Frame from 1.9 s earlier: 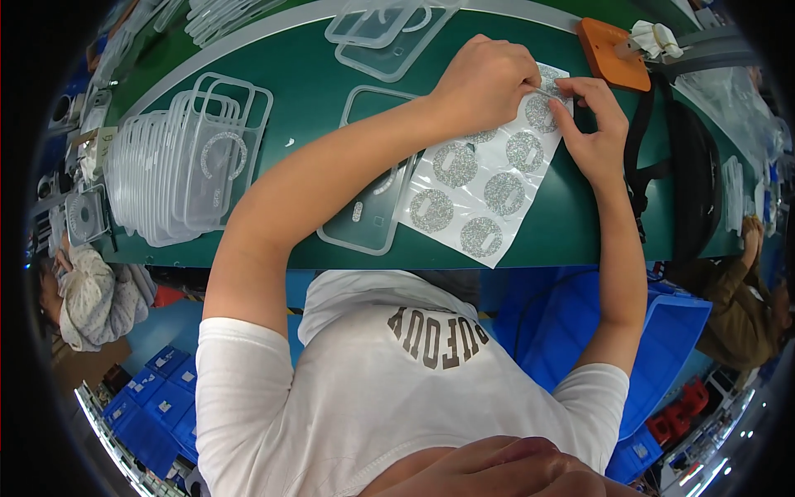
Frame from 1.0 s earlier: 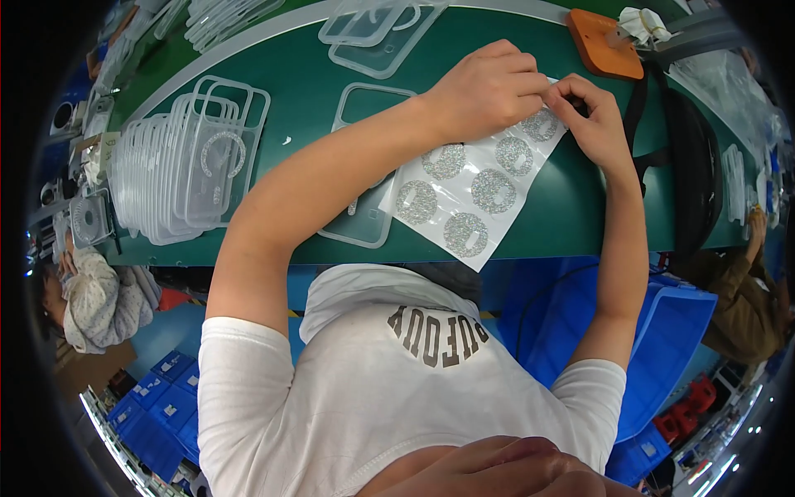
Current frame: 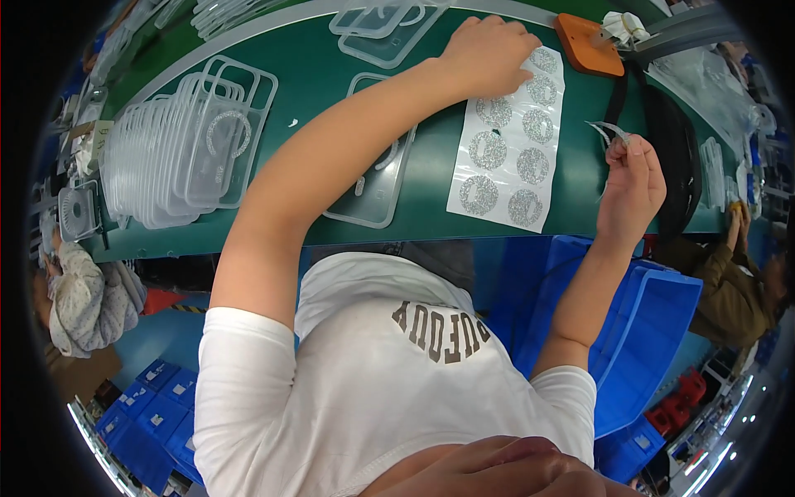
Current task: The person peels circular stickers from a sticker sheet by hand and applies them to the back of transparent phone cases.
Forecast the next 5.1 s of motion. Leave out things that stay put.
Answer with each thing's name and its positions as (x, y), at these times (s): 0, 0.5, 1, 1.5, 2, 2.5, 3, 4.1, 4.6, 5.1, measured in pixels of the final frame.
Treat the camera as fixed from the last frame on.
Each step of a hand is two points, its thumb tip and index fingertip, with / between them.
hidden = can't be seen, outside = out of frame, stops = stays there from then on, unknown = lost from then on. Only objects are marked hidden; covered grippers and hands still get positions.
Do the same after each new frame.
white sheet of glitter stickers: (512, 139) (503, 93) stops
silver glitter ring sticker: (609, 133) (545, 129) (414, 162) (428, 107) (398, 124) (378, 137) (385, 143) (383, 144) stops
transparent phone case: (374, 159) (374, 159) (374, 159) (374, 159) (382, 145) (361, 158) stops
left hand: (523, 70)/(529, 48) (479, 160)/(495, 150) (385, 164)/(390, 148) (388, 183)/(361, 137) (381, 218)/(372, 163) (363, 212)/(355, 166) (370, 216)/(355, 167) (367, 220)/(353, 169) (366, 221)/(364, 159) (363, 215)/(358, 152)
right hand: (630, 140)/(618, 137) (487, 160)/(490, 135) (459, 161)/(464, 131) (453, 101)/(446, 85) (399, 120)/(409, 117) (382, 134)/(385, 126) (391, 140)/(394, 134) stops

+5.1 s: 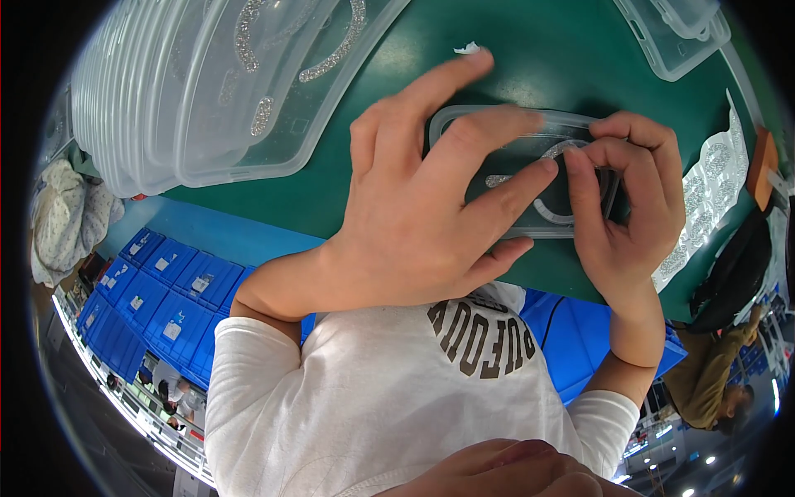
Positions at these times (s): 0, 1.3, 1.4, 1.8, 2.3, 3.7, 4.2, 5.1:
silver glitter ring sticker: (568, 148) (583, 157) (583, 157) (582, 157) (578, 154) (601, 187) (600, 187) (596, 193)
transparent phone case: (532, 171) (559, 181) (558, 181) (558, 179) (572, 174) (592, 188) (592, 187) (583, 189)
left hand: (493, 232)/(547, 164) (491, 252)/(548, 187) (490, 252)/(547, 187) (490, 255)/(550, 185) (498, 268)/(553, 196) (505, 230)/(569, 191) (504, 232)/(569, 191) (526, 240)/(560, 212)
right hand: (572, 156)/(588, 153) (578, 152)/(594, 133) (575, 153)/(592, 136) (582, 151)/(606, 144) (586, 149)/(604, 146) (599, 176)/(615, 180) stops

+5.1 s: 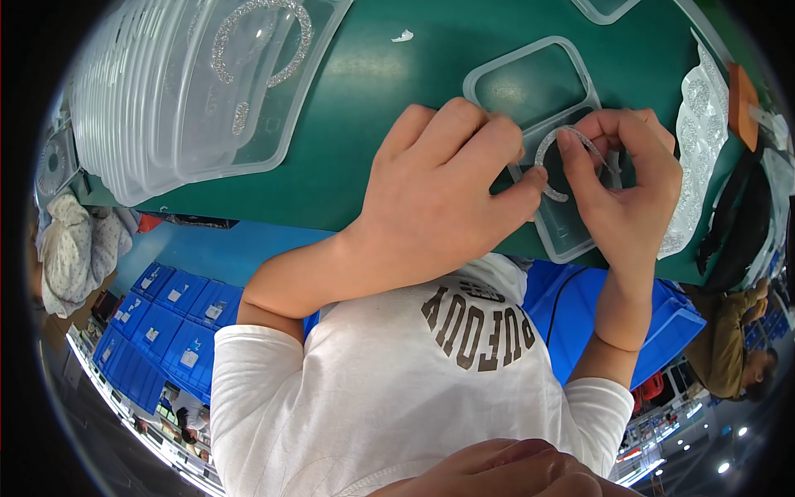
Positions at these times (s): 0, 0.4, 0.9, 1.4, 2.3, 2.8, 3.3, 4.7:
silver glitter ring sticker: (566, 152) (564, 160) (563, 163) (563, 162) (569, 163) (574, 162) (578, 166) (579, 182)
transparent phone case: (551, 149) (546, 144) (548, 145) (547, 145) (553, 148) (553, 151) (558, 160) (568, 183)
left hand: (507, 212)/(532, 176) (518, 214)/(540, 181) (515, 214)/(536, 167) (498, 198)/(524, 174) (504, 195)/(549, 158) (510, 199)/(549, 161) (514, 221)/(549, 167) (496, 248)/(544, 193)
right hand: (566, 140)/(583, 137) (559, 146)/(577, 141) (558, 142)/(577, 141) (565, 136)/(584, 139) (570, 146)/(583, 140) (577, 137)/(594, 138) (583, 140)/(598, 138) (592, 160)/(604, 154)

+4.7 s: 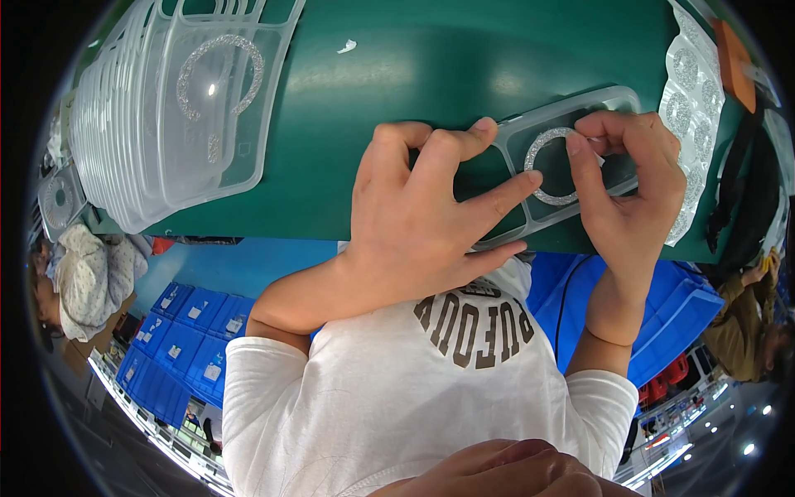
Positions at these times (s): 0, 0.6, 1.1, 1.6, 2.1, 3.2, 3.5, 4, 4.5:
silver glitter ring sticker: (555, 164) (559, 171) (565, 175) (533, 169) (531, 166) (442, 88) (439, 87) (545, 281) (438, 126)
transparent phone case: (547, 166) (549, 170) (558, 171) (531, 164) (529, 161) (482, 92) (480, 100) (549, 272) (433, 117)
left hand: (487, 242)/(526, 181) (507, 243)/(547, 147) (498, 236)/(550, 147) (471, 229)/(512, 135) (476, 220)/(512, 132) (359, 134)/(440, 15) (319, 109)/outside (502, 231)/(611, 273) (379, 197)/(325, 46)
right hand: (575, 139)/(585, 132) (576, 148)/(588, 139) (617, 158)/(627, 155) (580, 170)/(564, 140) (564, 159)/(536, 130) (623, 284)/(629, 279) (611, 280)/(616, 275) (532, 299)/(581, 236) (454, 174)/(479, 84)

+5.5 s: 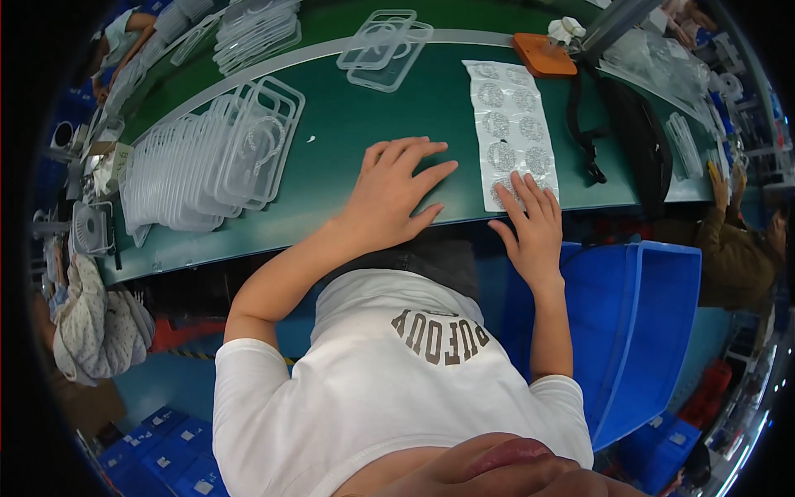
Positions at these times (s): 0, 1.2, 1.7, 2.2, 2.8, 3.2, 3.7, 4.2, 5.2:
white sheet of glitter stickers: (513, 130) (363, 271) (195, 302) hidden hidden hidden hidden hidden hidden
left hand: (431, 206)/(454, 164) (318, 290)/(326, 275) (192, 319)/(185, 317) (176, 270)/(159, 275) (399, 208)/(414, 182) (399, 210)/(415, 184) (409, 207)/(425, 181) (438, 195)/(455, 172) (334, 208)/(340, 187)
right hand: (490, 227)/(499, 183) (563, 116)/(579, 86) (529, 113)/(533, 89) (509, 134)/(518, 110) (736, 194)/(738, 211) (691, 104)/(702, 102) (435, 140)/(452, 140) (456, 112)/(464, 112) (387, 111)/(384, 90)

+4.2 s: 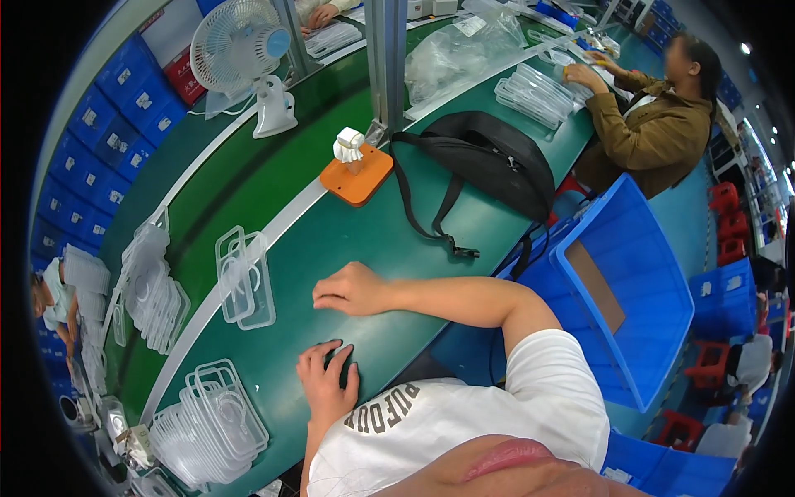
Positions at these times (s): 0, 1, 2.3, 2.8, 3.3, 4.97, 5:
transparent phone case: (234, 409) (234, 409) (233, 407) (217, 411) stops
stack of transparent phone cases: (204, 430) (204, 430) (211, 401) (198, 425) (192, 434) stops
transparent phone case: (147, 263) (147, 263) (147, 263) (147, 263) (149, 260) (157, 231) (156, 232)
left hand: (351, 369)/(348, 350) (298, 432)/(289, 430) (162, 434)/(150, 429) (134, 455)/(128, 462) (162, 296)/(132, 273) (137, 258)/(144, 221) (138, 257)/(144, 222)
right hand: (316, 309)/(321, 300) (277, 343)/(263, 333) (257, 432)/(206, 399) (226, 433)/(183, 399) (325, 340)/(304, 335) (543, 164)/(530, 137) (540, 165)/(525, 141)

